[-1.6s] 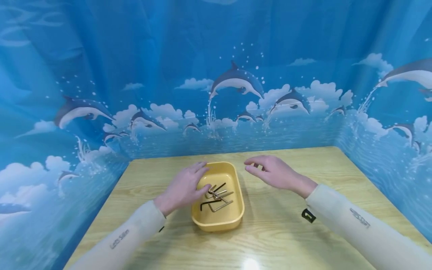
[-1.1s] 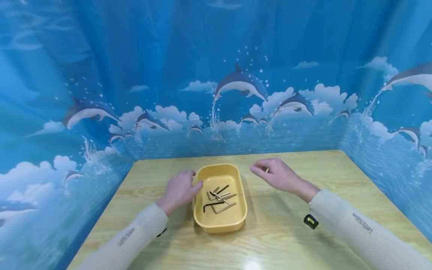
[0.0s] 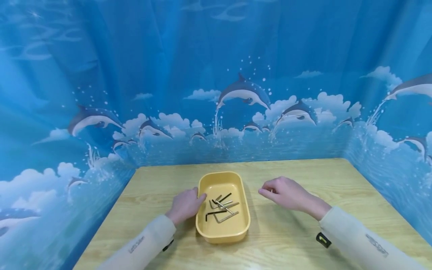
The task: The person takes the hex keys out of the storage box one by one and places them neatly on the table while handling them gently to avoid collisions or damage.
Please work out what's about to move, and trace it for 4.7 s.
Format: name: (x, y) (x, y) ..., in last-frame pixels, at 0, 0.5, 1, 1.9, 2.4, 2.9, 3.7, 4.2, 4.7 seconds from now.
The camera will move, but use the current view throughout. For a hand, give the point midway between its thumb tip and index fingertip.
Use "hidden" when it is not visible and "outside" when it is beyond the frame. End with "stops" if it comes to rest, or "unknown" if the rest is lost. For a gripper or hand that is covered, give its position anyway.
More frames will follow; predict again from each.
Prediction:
right hand: (259, 194) (265, 200) (268, 201) (259, 200) (254, 200) (234, 191) (216, 195) (225, 205) (227, 205)

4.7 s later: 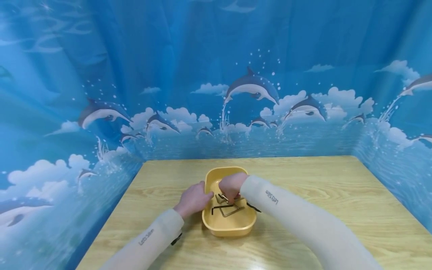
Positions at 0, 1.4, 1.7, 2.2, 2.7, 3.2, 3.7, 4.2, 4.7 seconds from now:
silver hex key: hidden (234, 194) (237, 192) (251, 191) (272, 193) (284, 202) (280, 204) (271, 203) (267, 201)
right hand: (233, 200) (227, 194) (231, 191) (245, 188) (267, 188) (280, 194) (278, 198) (270, 198) (266, 197)

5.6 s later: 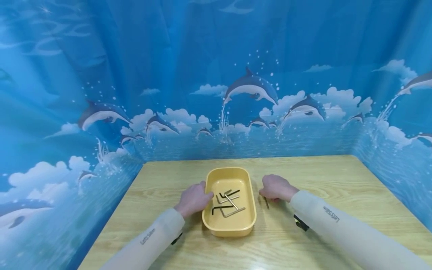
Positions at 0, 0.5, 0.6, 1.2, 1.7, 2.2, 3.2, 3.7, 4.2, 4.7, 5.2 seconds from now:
shiny silver hex key: (231, 201) (231, 201) (231, 201) (231, 201) (231, 201) (231, 203) (227, 196) (239, 191) (264, 190) (276, 196) (279, 202)
right hand: (264, 194) (249, 181) (246, 179) (227, 184) (228, 191) (228, 199) (221, 190) (236, 184) (263, 182) (275, 187) (278, 193)

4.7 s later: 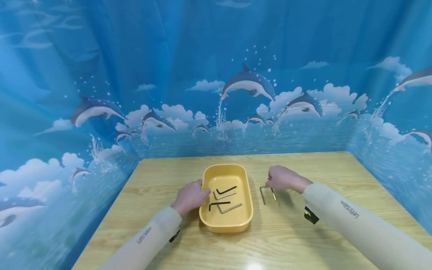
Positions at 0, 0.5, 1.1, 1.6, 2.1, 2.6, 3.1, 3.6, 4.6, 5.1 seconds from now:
right hand: (272, 184) (275, 189) (273, 192) (273, 192) (272, 193) (271, 193) (271, 193) (260, 179) (224, 184) (221, 189)

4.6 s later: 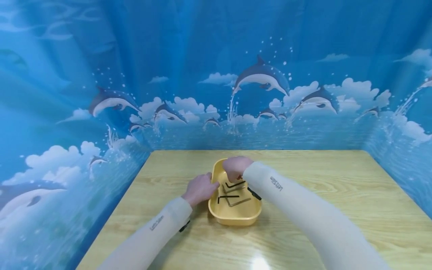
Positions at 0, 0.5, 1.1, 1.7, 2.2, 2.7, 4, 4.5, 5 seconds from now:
black hex key: (235, 184) (235, 184) (230, 188) (235, 188) (238, 188) (236, 184) (272, 179) (290, 184) (294, 193)
right hand: (234, 178) (230, 183) (233, 185) (231, 185) (230, 187) (230, 179) (269, 174) (286, 178) (290, 186)

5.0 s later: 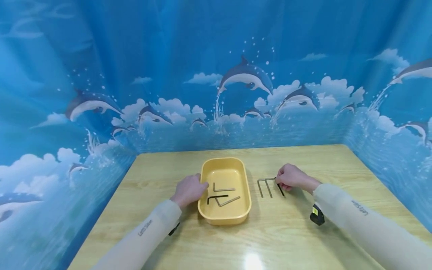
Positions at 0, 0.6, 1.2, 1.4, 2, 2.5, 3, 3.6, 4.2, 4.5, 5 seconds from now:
right hand: (277, 183) (279, 187) (279, 186) (279, 185) (279, 185) (273, 177) (243, 173) (222, 178) (222, 184) (221, 187) (219, 187)

